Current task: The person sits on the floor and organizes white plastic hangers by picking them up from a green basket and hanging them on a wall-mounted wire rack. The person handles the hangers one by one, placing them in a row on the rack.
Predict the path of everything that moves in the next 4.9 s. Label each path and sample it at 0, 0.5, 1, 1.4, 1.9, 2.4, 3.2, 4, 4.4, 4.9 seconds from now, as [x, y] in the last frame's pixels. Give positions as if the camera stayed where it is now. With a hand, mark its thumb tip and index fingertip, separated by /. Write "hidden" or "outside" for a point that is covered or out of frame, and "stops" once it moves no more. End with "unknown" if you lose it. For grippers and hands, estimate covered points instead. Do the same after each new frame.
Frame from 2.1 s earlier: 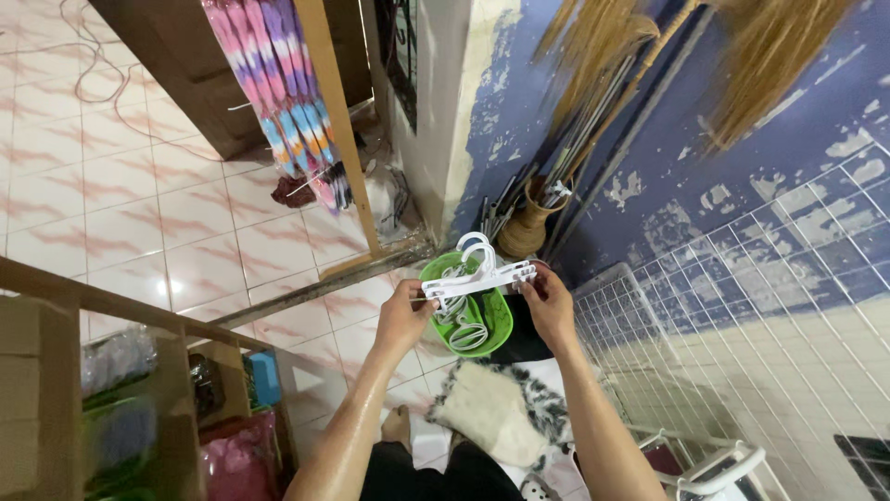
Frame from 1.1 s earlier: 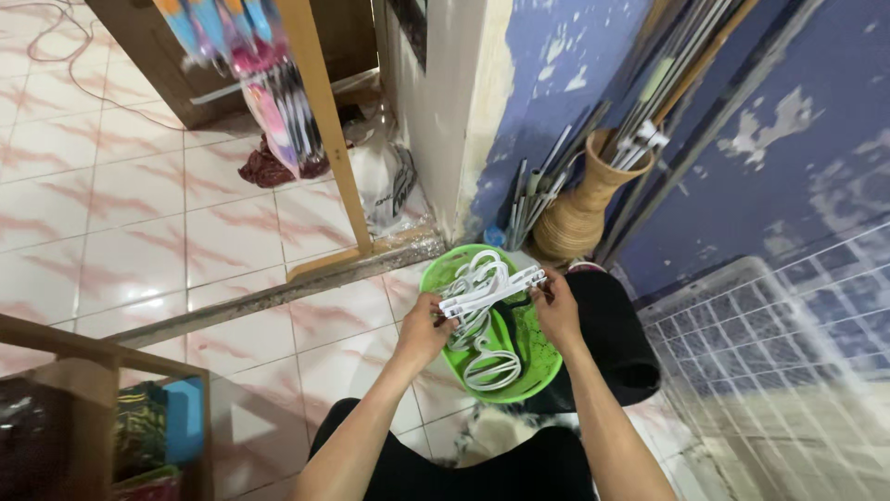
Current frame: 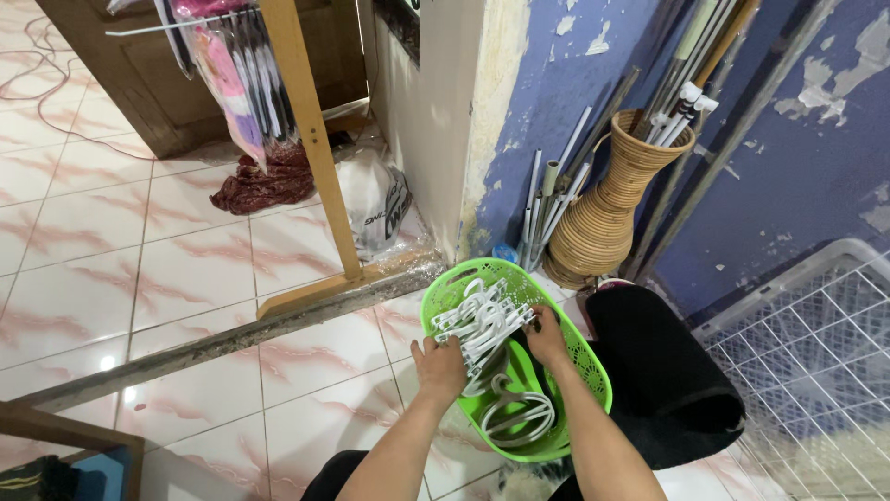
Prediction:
left hand: [456, 366]/[451, 345] [452, 368]/[454, 354] [458, 374]/[457, 367] [464, 364]/[457, 344] [454, 326]/[455, 288] [479, 297]/[476, 254] unknown
right hand: [523, 323]/[531, 306] [519, 325]/[527, 310] [520, 334]/[528, 313] [527, 330]/[537, 304] [515, 328]/[534, 293] [557, 300]/[585, 263] unknown

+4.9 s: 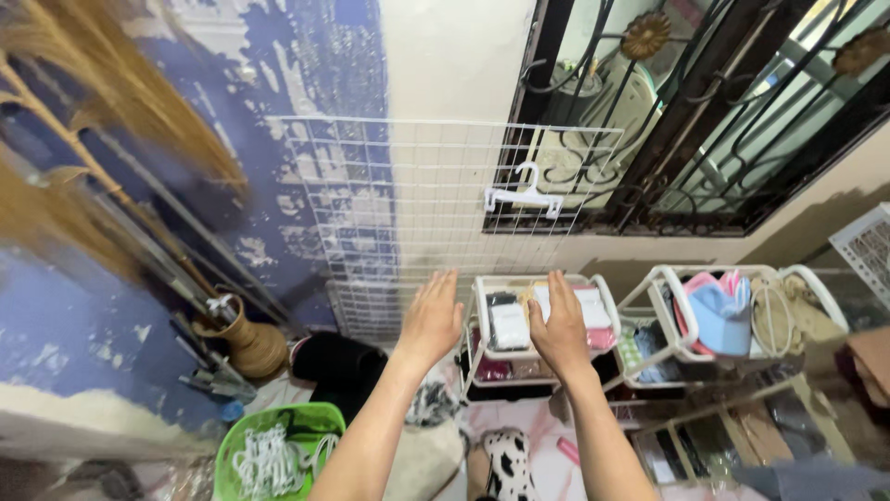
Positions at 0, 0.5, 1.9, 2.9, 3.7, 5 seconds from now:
single white clip hanger: [524, 198] [524, 198] [522, 201] [318, 367] outside [254, 460]
left hand: [459, 306]/[451, 270] [497, 214]/[484, 203] [482, 204]/[476, 210] [257, 418]/[259, 408] outside [249, 498]/[240, 495]
right hand: [533, 302]/[553, 274] [565, 213]/[579, 198] [564, 205]/[562, 201] [373, 320]/[367, 315] [267, 460]/[257, 449] [276, 426]/[269, 418]

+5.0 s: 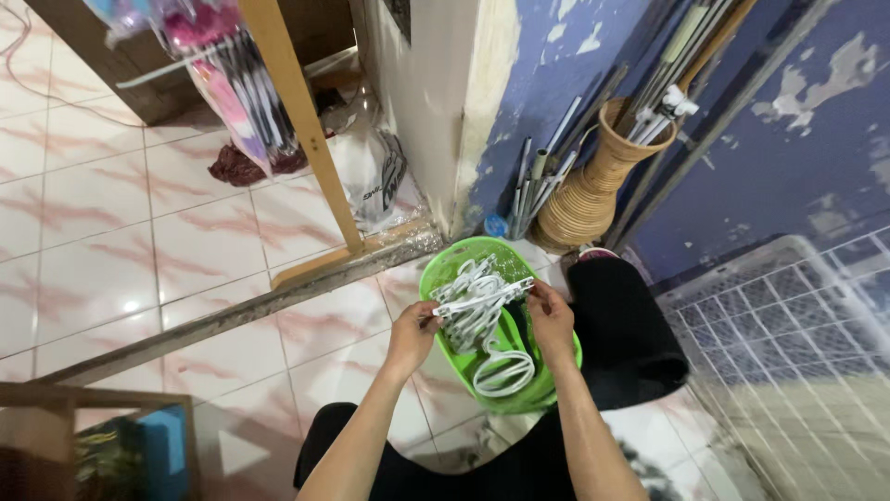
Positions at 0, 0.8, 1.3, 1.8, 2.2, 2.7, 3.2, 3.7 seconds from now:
single white clip hanger: [483, 298] [462, 274] [464, 284] [468, 289] hidden hidden hidden hidden
left hand: [439, 319]/[438, 305] [433, 294]/[430, 285] [434, 301]/[436, 300] [438, 304]/[439, 294] [451, 291]/[444, 271] [442, 308]/[436, 302] [451, 307]/[437, 289] [539, 331]/[543, 315]
right hand: [530, 299]/[533, 282] [498, 276]/[497, 251] [497, 282]/[496, 258] [500, 282]/[508, 258] [517, 289]/[525, 264] [563, 324]/[564, 316] [584, 319]/[590, 319] [644, 356]/[647, 362]

